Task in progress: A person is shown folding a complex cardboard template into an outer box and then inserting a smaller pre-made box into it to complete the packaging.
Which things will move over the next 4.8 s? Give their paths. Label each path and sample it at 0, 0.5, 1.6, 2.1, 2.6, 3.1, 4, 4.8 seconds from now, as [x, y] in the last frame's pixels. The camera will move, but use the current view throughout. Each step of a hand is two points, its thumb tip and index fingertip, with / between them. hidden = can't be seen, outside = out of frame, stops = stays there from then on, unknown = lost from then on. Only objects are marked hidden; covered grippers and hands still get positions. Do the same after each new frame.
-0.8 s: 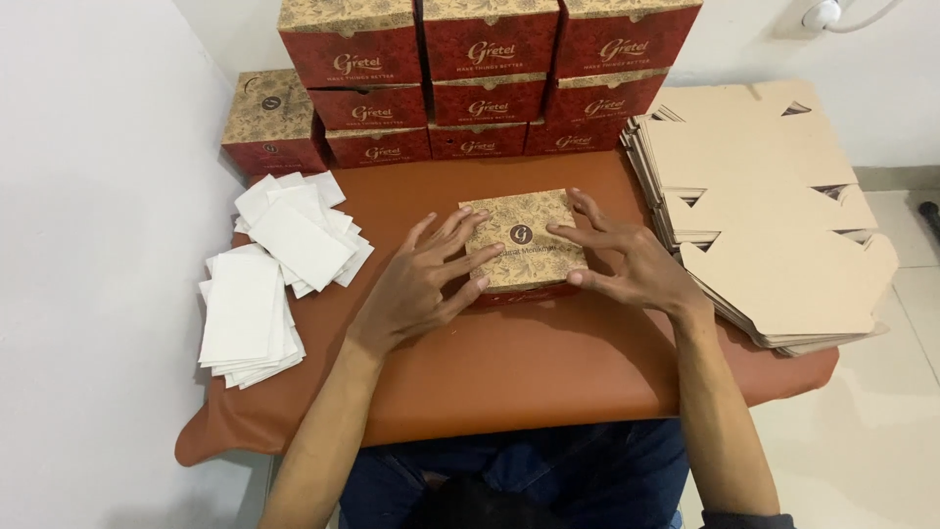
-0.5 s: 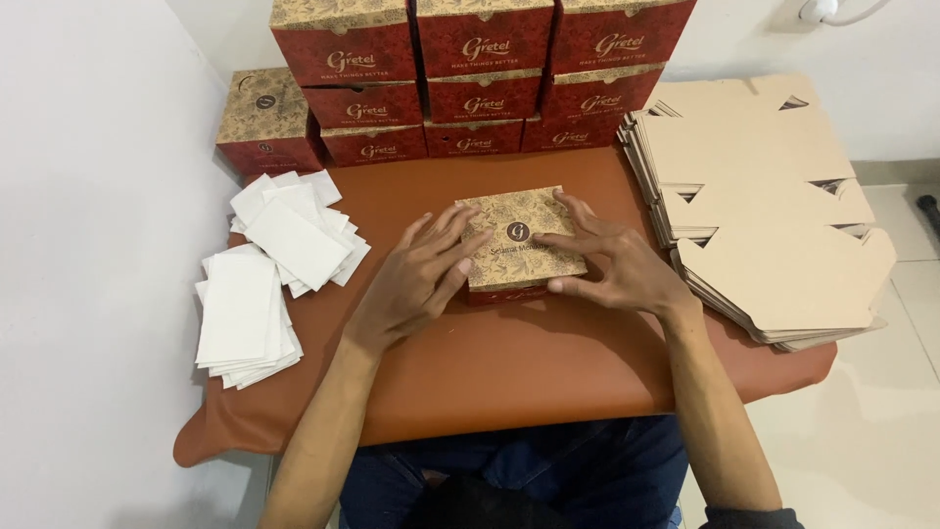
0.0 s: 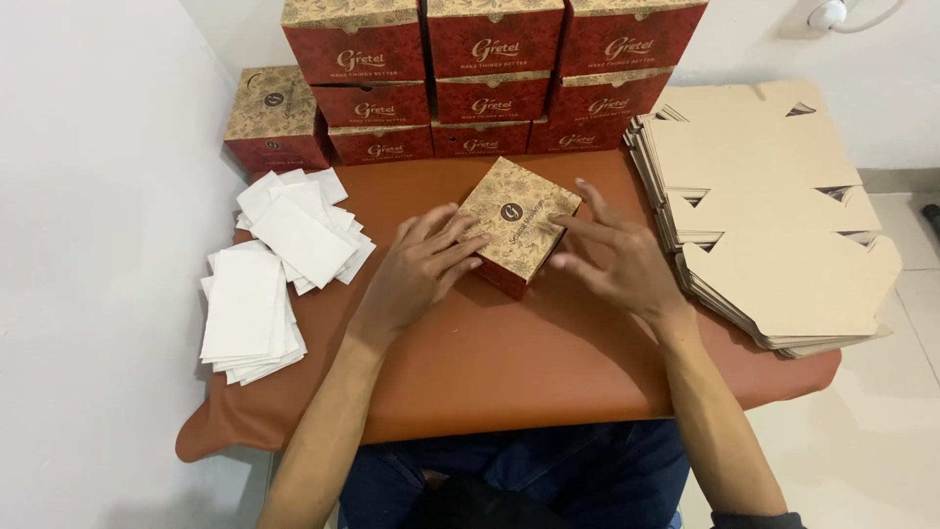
red box with patterned tan lid: [514, 225] [493, 208] stops
left hand: [479, 260]/[490, 239] [482, 255]/[484, 239] [476, 250]/[484, 240] stops
right hand: [552, 260]/[550, 221] [539, 268]/[544, 232] [549, 243]/[545, 234] [548, 245]/[546, 238] [544, 258]/[544, 253] [532, 251]/[535, 242] [536, 246]/[547, 239] [515, 251]/[554, 261]

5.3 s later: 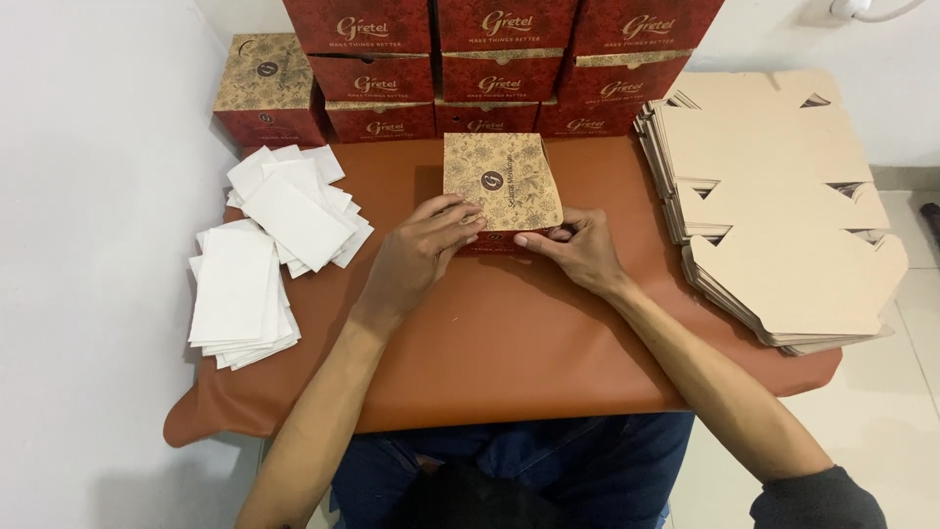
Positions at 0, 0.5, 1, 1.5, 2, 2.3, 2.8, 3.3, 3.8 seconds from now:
red box with patterned tan lid: [496, 191] [498, 190] [499, 196] [500, 197] [499, 195] [499, 195] [517, 202] [532, 215] [533, 223]
left hand: [473, 236]/[483, 229] [468, 234]/[481, 228] [466, 233]/[480, 227] [467, 233]/[480, 227] [467, 233]/[479, 229] [468, 241]/[472, 228] [509, 266]/[515, 234] [491, 252]/[509, 226] [497, 257]/[513, 228]
right hand: [515, 241]/[552, 250] [568, 212]/[550, 222] [551, 236]/[547, 242] [542, 235]/[550, 244] [545, 225]/[547, 241] [564, 208]/[560, 186] [535, 233]/[539, 213] [541, 240]/[546, 234] [550, 234]/[547, 208]

